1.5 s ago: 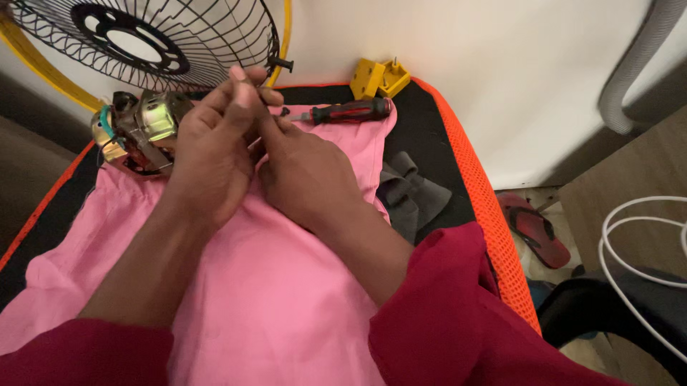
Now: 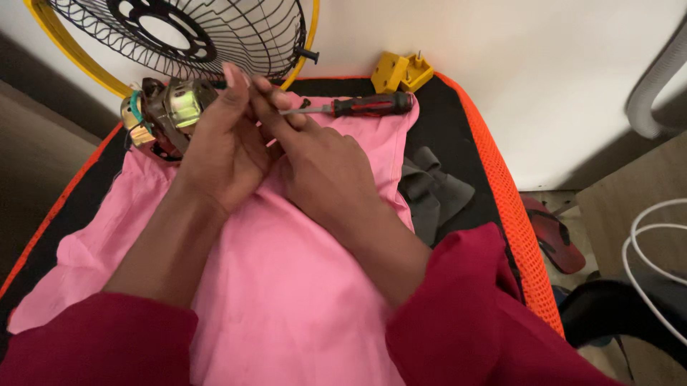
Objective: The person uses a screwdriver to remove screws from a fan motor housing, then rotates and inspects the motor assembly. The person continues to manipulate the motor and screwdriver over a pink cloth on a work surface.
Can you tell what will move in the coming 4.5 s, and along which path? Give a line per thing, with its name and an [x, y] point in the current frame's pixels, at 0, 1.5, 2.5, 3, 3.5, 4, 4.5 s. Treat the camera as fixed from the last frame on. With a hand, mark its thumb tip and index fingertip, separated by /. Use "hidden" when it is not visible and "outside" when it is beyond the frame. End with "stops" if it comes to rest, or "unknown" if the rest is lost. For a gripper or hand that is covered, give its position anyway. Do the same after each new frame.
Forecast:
metal fan motor: [166, 118] [184, 127] [191, 120] [185, 122] [181, 118] [185, 120] [181, 115]
red and black screwdriver: [349, 107] [357, 102] [394, 68] [303, 160] [299, 143] stops
left hand: [221, 65]/[265, 89] [96, 61]/[145, 92] [196, 94]/[161, 92] [196, 92]/[159, 91] [196, 92]/[160, 90] [199, 95]/[165, 94] [191, 92]/[158, 86]
right hand: [288, 158]/[251, 90] [376, 132]/[397, 101] [453, 44]/[455, 58] [351, 95]/[349, 122] [321, 95]/[325, 87] [322, 92]/[328, 96] [345, 97]/[346, 82]

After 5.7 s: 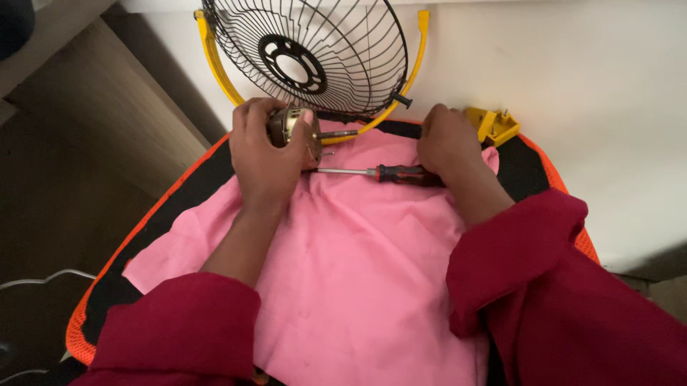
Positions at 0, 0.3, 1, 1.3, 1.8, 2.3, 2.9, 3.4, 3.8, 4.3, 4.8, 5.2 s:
red and black screwdriver: [384, 174] [384, 174] [384, 174] [374, 154] [377, 152] [377, 152] [381, 153] [395, 143] [405, 136] stops
left hand: [306, 116]/[280, 107] [305, 116]/[280, 106] [302, 114]/[276, 104] [304, 114]/[277, 104] [301, 114]/[277, 108] [301, 115]/[277, 111] [301, 112]/[277, 108] [299, 116]/[260, 101] stops
right hand: [428, 129]/[431, 125] [430, 121]/[430, 119] [429, 103]/[429, 97] [386, 150]/[377, 145] [414, 136]/[410, 125] [523, 110]/[506, 102] [434, 135]/[438, 116] [434, 136]/[437, 114] [455, 105]/[467, 101] [471, 111]/[483, 115] [471, 114]/[466, 119] [460, 116]/[465, 117]

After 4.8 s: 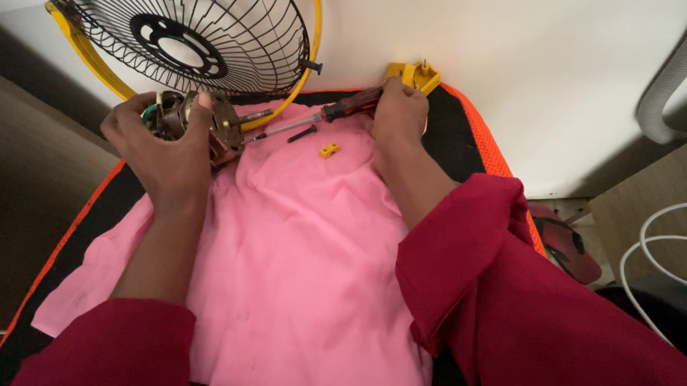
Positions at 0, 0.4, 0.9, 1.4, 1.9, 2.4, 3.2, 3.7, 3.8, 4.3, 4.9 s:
red and black screwdriver: [331, 112] [328, 114] [321, 114] [321, 114] [323, 115] [324, 115] [319, 112] [320, 113] [321, 111] [313, 112] [317, 115]
right hand: [388, 76]/[387, 82] [377, 80]/[384, 80] [365, 77]/[371, 86] [367, 76]/[368, 84] [357, 85]/[374, 80] [379, 79]/[377, 79] [369, 77]/[380, 65] [360, 88]/[381, 73] [363, 82]/[378, 77] [354, 80]/[381, 64] [363, 84]/[383, 71]

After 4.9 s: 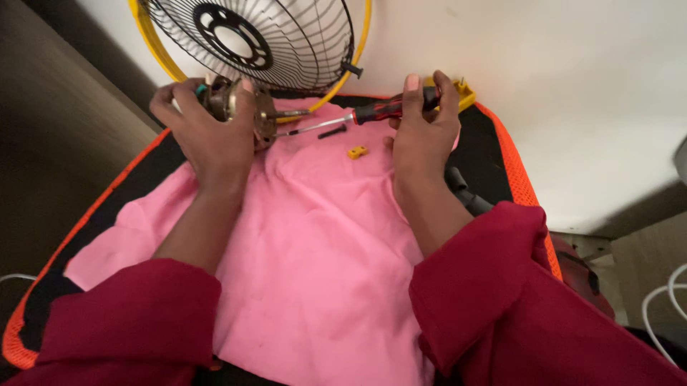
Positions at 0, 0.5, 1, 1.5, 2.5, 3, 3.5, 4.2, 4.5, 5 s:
right hand: [412, 89]/[432, 79] [424, 86]/[430, 78] [410, 98]/[410, 100] [420, 85]/[425, 101] [408, 88]/[416, 94] [423, 93]/[423, 104] stops

